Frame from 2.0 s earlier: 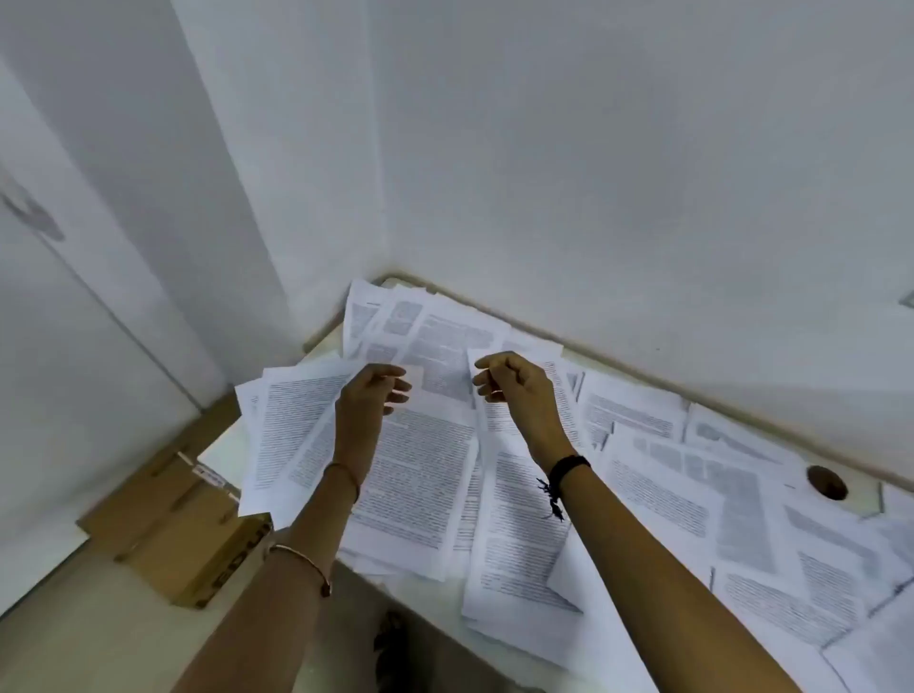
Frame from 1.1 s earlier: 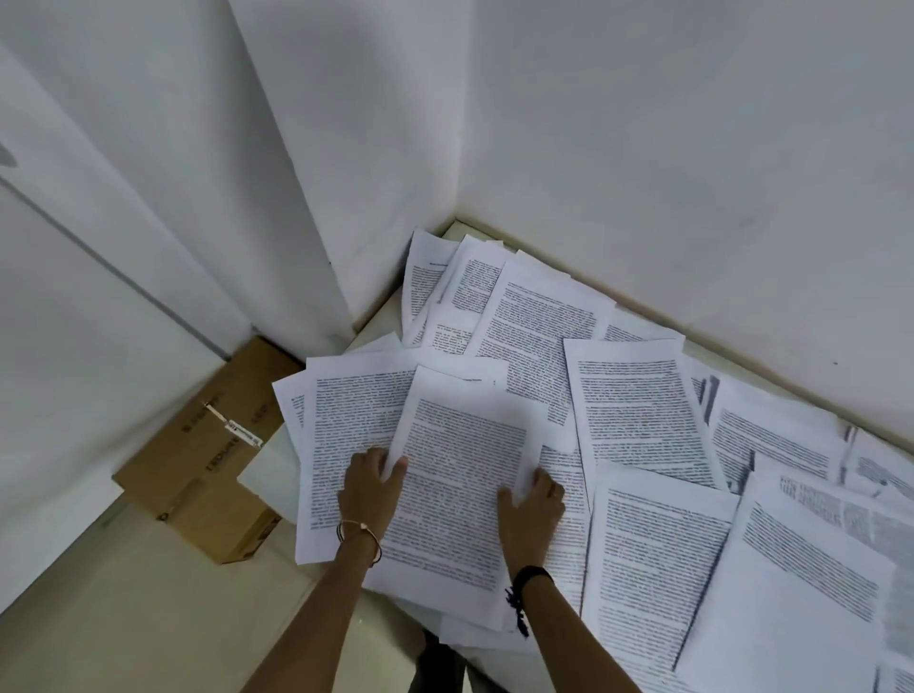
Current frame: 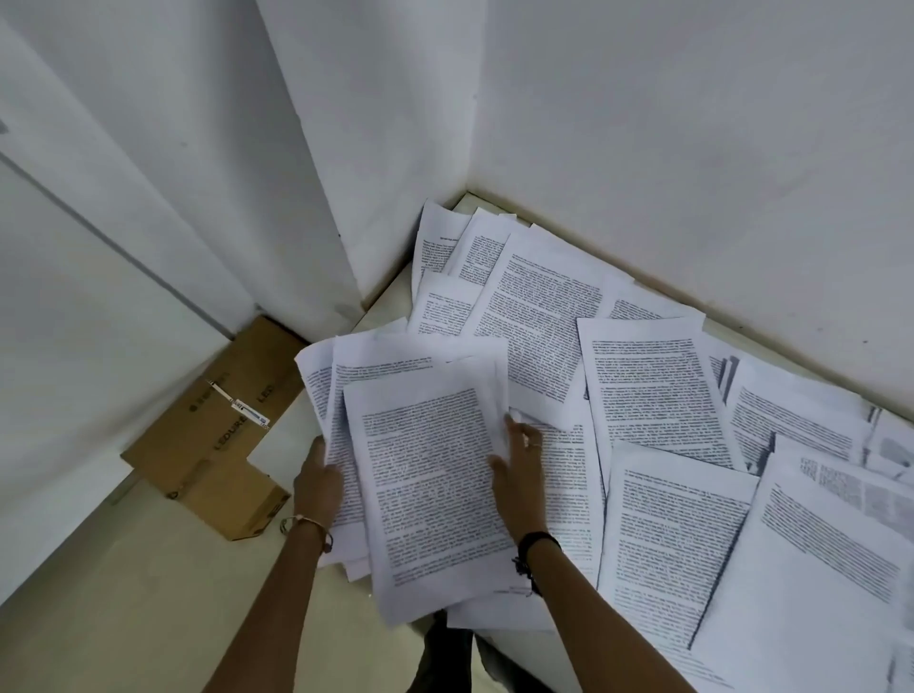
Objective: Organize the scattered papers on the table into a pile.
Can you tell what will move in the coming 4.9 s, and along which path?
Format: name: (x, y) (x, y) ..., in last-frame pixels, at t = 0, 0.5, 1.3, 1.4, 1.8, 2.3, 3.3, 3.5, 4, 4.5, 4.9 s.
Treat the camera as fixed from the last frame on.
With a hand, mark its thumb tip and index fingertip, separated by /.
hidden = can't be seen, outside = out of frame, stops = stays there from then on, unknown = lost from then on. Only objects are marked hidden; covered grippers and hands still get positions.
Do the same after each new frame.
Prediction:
stack of printed papers: (426, 479) (401, 476) (347, 490) (322, 490) (348, 449) (479, 501) (507, 419) (519, 443) (525, 447) (491, 428) (468, 439)
left hand: (331, 468)/(334, 436) (347, 438)/(330, 430) (308, 485)/(306, 471) (289, 486)/(288, 468) (311, 442)/(316, 436) (430, 459)/(411, 462) (467, 446)/(462, 435) (494, 496)/(481, 472) (443, 430)/(426, 423) (471, 437)/(469, 425) (452, 467)/(432, 453)
right hand: (495, 459)/(508, 417) (462, 449)/(477, 416) (483, 460)/(485, 432) (480, 458)/(480, 440) (502, 398)/(469, 410) (550, 484)/(561, 447) (609, 463)/(593, 452) (590, 491)/(587, 480) (613, 470)/(608, 480) (537, 503)/(532, 483) (555, 469)/(565, 462)

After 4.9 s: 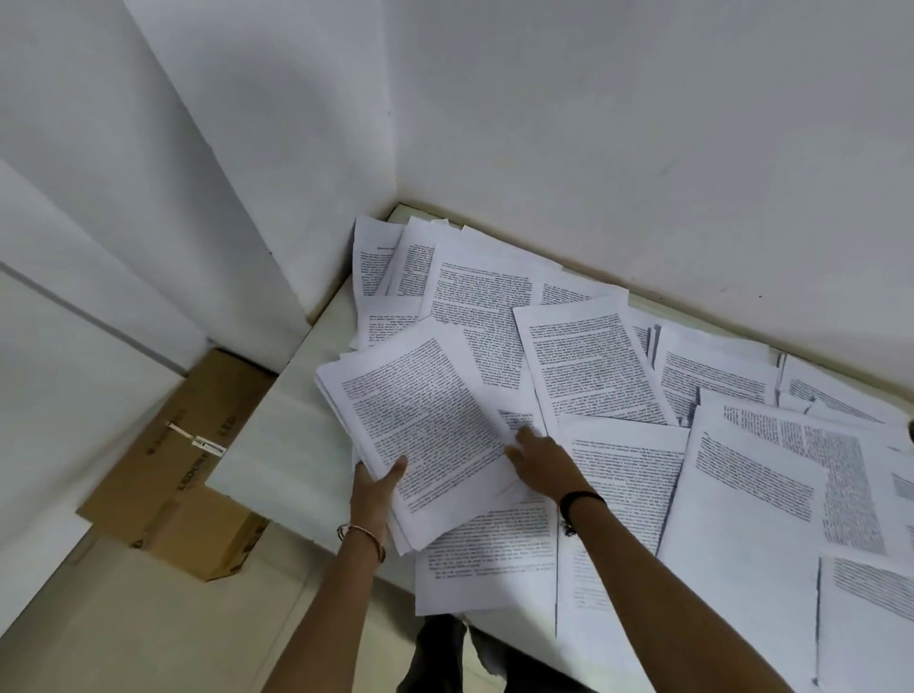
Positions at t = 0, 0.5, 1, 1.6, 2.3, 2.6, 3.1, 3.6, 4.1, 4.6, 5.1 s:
stack of printed papers: (421, 432) (459, 486) (457, 477) (457, 437) (421, 421) (457, 442) (449, 469) (275, 476) (271, 482) (345, 458) (335, 455)
stack of printed papers: (471, 297) (471, 297) (471, 297) (471, 297) (471, 297) (471, 297) (471, 297) (471, 297) (453, 314) (465, 305) (458, 295)
left hand: (409, 459)/(390, 451) (429, 523)/(419, 479) (406, 417)/(377, 397) (401, 429)/(387, 416) (422, 471)/(409, 447) (376, 459)/(376, 455) (362, 459)/(367, 465) (220, 539)/(203, 530) (219, 550)/(204, 540) (271, 477)/(230, 469) (403, 349)/(402, 346)
right hand: (506, 447)/(516, 440) (495, 441)/(524, 424) (514, 415)/(519, 392) (521, 389)/(526, 372) (502, 454)/(509, 457) (523, 463)/(532, 446) (531, 455)/(532, 433) (403, 473)/(389, 447) (426, 435)/(431, 405) (467, 411)/(465, 419) (458, 411)/(459, 420)

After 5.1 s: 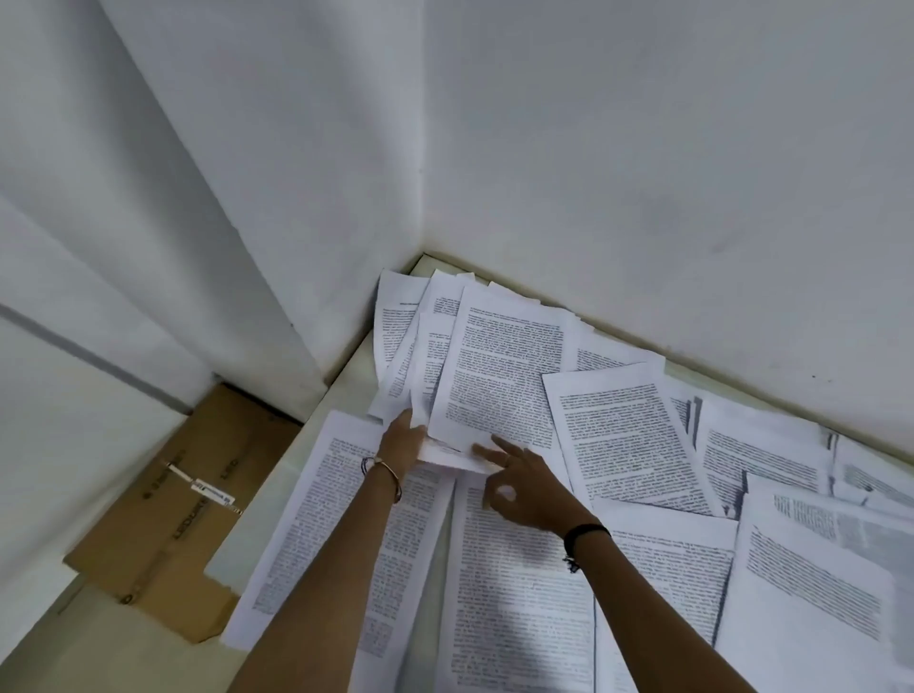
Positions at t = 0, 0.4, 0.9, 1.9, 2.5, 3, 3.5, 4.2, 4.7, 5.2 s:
stack of printed papers: (493, 372) (492, 362) (513, 365) (569, 546) (540, 531) (539, 533) (602, 527) (615, 525) (565, 519) (545, 535)
left hand: (428, 422)/(426, 415) (414, 361)/(382, 360) (473, 385)/(475, 368) (499, 507)/(483, 487) (478, 457)/(457, 452) (486, 473)/(479, 458) (478, 483)/(468, 483) (539, 533)/(546, 524) (504, 523)/(475, 518) (473, 562)/(465, 517)
right hand: (486, 495)/(486, 504) (515, 424)/(542, 404) (537, 418)/(543, 384) (628, 524)/(640, 511) (601, 472)/(622, 446) (609, 472)/(615, 458) (669, 560)/(666, 542) (609, 595)/(602, 580) (619, 547)/(615, 573) (582, 516)/(592, 498)

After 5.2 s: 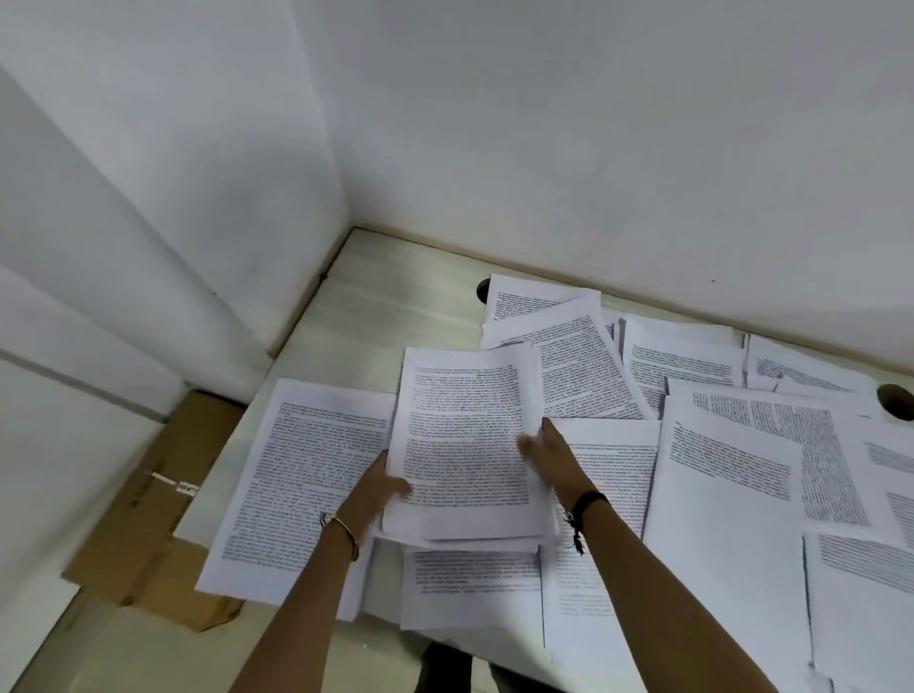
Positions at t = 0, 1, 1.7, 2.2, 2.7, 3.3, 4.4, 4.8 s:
stack of printed papers: (466, 443) (497, 444) (519, 464) (514, 481) (518, 474) (483, 443) (316, 491) (334, 433)
left hand: (419, 488)/(412, 453) (408, 456)/(416, 455) (427, 451)/(434, 451) (448, 443)/(441, 427) (468, 408)/(443, 395) (443, 442)/(439, 431) (257, 495)/(252, 477) (290, 438)/(263, 407)
right hand: (512, 432)/(527, 420) (569, 452)/(591, 435) (565, 483)/(571, 476) (568, 439)/(580, 424) (575, 418)/(589, 399) (528, 422)/(532, 398) (382, 499)/(382, 504) (414, 458)/(406, 447)

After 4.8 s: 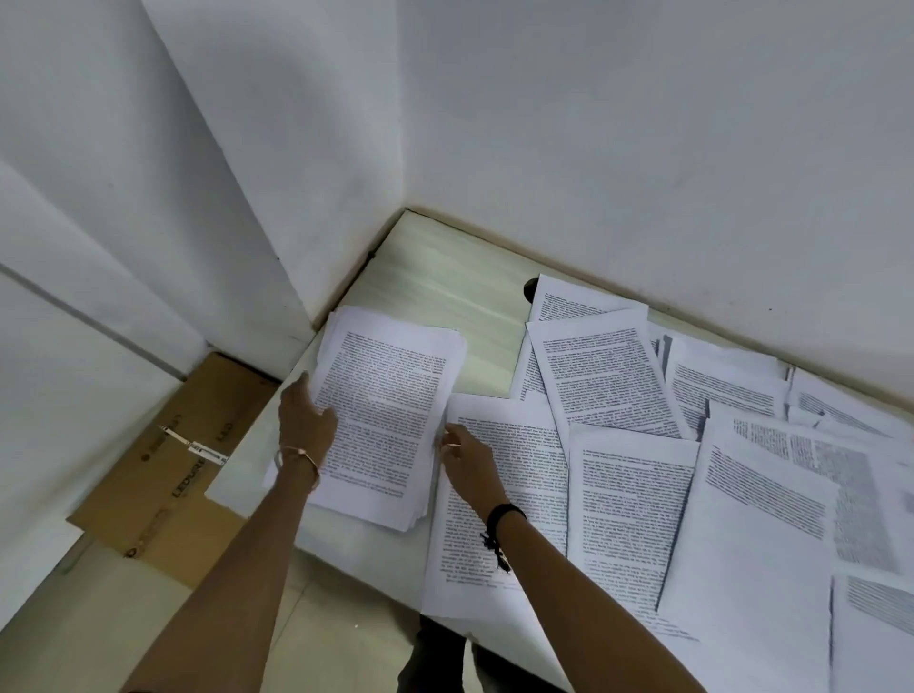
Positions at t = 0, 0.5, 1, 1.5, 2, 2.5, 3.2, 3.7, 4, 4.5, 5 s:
bunch of printed sheets: (628, 522) (644, 537) (646, 556) (638, 594) (616, 588) (607, 598) (467, 483) (493, 477) (521, 512) (502, 554) (496, 549)
printed paper sheet: (607, 379) (607, 379) (607, 379) (607, 379) (607, 379) (607, 379) (587, 410) (612, 476) (630, 509) (609, 519) (600, 518)
left hand: (330, 413)/(305, 378) (477, 495)/(450, 469) (501, 502)/(484, 471) (518, 501)/(513, 486) (498, 517)/(479, 505) (527, 546)/(518, 521) (416, 461)/(407, 438) (444, 455)/(434, 441) (466, 479)/(455, 461) (451, 516)/(432, 495) (446, 513)/(431, 498)
right hand: (453, 449)/(444, 437) (585, 542)/(610, 485) (611, 521)/(613, 478) (557, 539)/(568, 507) (626, 553)/(644, 508) (620, 518)/(614, 505) (607, 454)/(643, 441) (670, 529)/(661, 526) (671, 513)/(683, 511) (628, 522)/(678, 500) (620, 508)/(662, 485)

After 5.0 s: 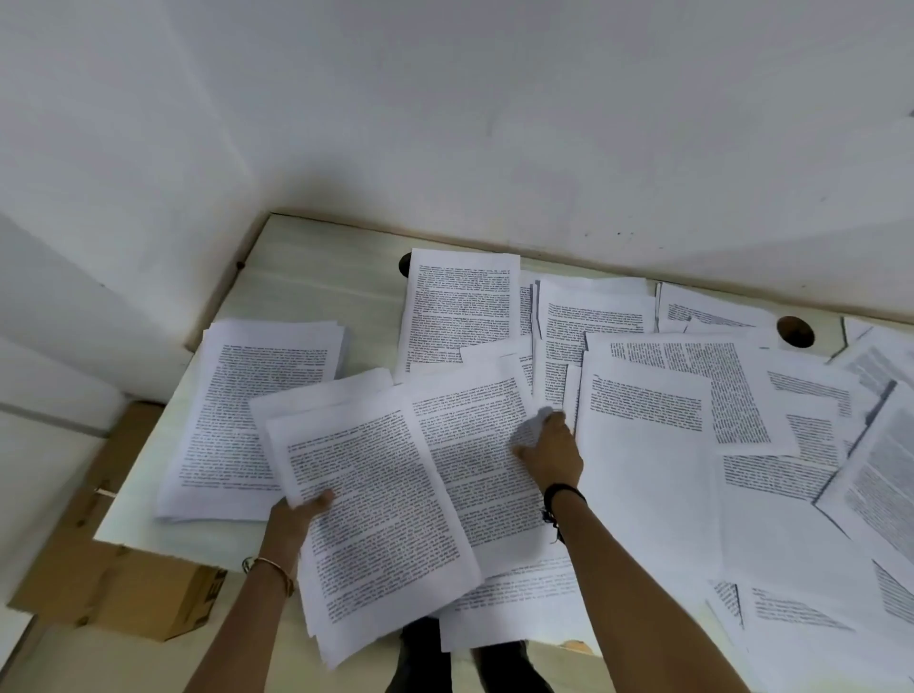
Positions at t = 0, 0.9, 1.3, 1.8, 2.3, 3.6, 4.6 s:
bunch of printed sheets: (371, 512) (389, 510) (380, 495) (377, 476) (389, 457) (468, 411) (420, 439)
printed paper sheet: (478, 460) (473, 455) (453, 389) (408, 371) (363, 431) (455, 374) (418, 424)
left hand: (337, 493)/(329, 484) (354, 488)/(350, 476) (346, 474)/(346, 461) (358, 434)/(363, 422) (351, 405)/(343, 409) (398, 379)/(397, 387) (379, 458)/(381, 435)
right hand: (511, 448)/(550, 417) (511, 452)/(550, 428) (527, 359)/(524, 355) (404, 423)/(391, 430) (447, 415)/(462, 384) (521, 391)/(523, 398) (543, 434)/(554, 431)

